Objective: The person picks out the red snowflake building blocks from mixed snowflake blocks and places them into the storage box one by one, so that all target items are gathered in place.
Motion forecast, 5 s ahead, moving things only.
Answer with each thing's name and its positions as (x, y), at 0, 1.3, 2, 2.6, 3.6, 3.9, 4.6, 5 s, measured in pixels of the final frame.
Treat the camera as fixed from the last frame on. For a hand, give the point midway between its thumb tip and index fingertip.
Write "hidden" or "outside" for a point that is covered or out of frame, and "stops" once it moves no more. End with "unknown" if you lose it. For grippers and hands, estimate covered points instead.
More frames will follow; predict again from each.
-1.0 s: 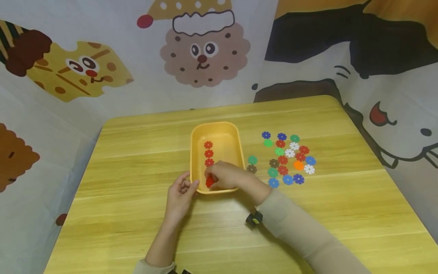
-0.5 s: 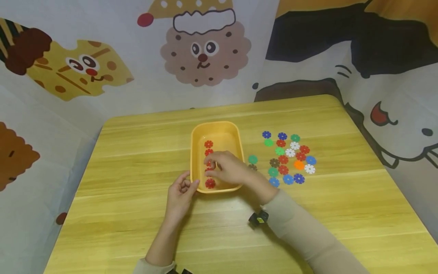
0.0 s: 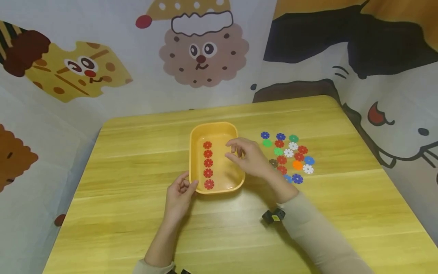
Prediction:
red snowflake block: (282, 160) (282, 160) (283, 159) (282, 160) (278, 149) (266, 146) (237, 140) (228, 138)
right hand: (227, 151) (276, 153) (283, 160) (283, 162) (276, 151) (265, 147) (235, 142) (226, 140)

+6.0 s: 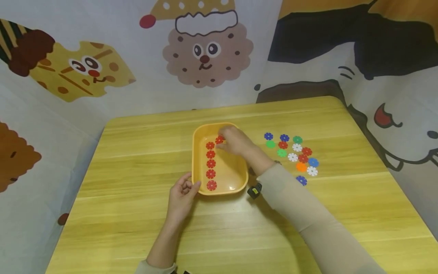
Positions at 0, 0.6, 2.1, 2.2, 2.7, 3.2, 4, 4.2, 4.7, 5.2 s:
right hand: (218, 142) (222, 140) (257, 137) (259, 138) (271, 147) (279, 155) (287, 171) (286, 177) stops

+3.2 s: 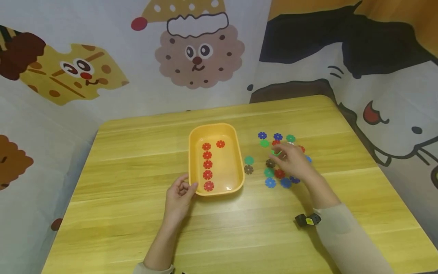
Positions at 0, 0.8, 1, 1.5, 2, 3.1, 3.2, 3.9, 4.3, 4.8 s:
red snowflake block: (279, 174) (279, 174) (279, 174) (277, 171) (277, 171) (281, 167) (281, 167) (281, 168) (275, 156) (254, 150)
right hand: (272, 154) (281, 169) (279, 175) (281, 176) (280, 175) (280, 168) (280, 169) (280, 171) (273, 159) (252, 153)

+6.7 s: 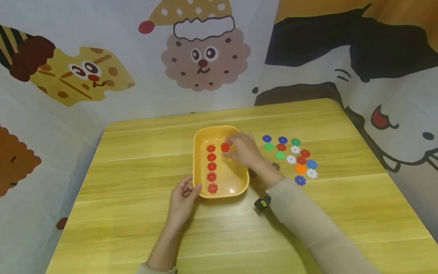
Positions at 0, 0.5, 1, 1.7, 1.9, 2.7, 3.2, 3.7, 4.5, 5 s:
right hand: (224, 149) (226, 152) (237, 136) (260, 137) (267, 139) (291, 144) (285, 147) (285, 148) (281, 150) (280, 150)

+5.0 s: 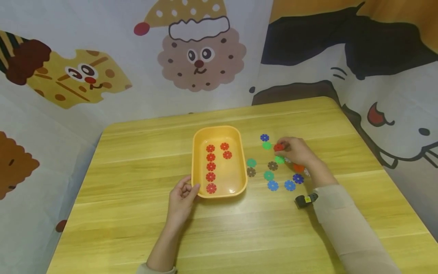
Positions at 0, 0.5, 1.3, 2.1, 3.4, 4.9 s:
red snowflake block: (279, 147) (276, 145) (262, 143) (245, 148) (226, 154) (230, 162)
right hand: (278, 149) (275, 147) (261, 145) (244, 150) (225, 155) (242, 142)

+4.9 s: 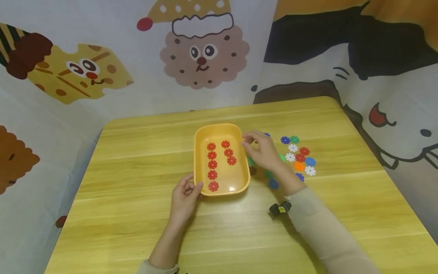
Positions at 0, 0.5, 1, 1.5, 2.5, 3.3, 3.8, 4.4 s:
red snowflake block: (300, 158) (300, 158) hidden hidden (300, 156) (303, 156) (301, 155) (276, 151)
right hand: (243, 141) (262, 137) (277, 138) (289, 141) (299, 157) (302, 158) (299, 158) (275, 152)

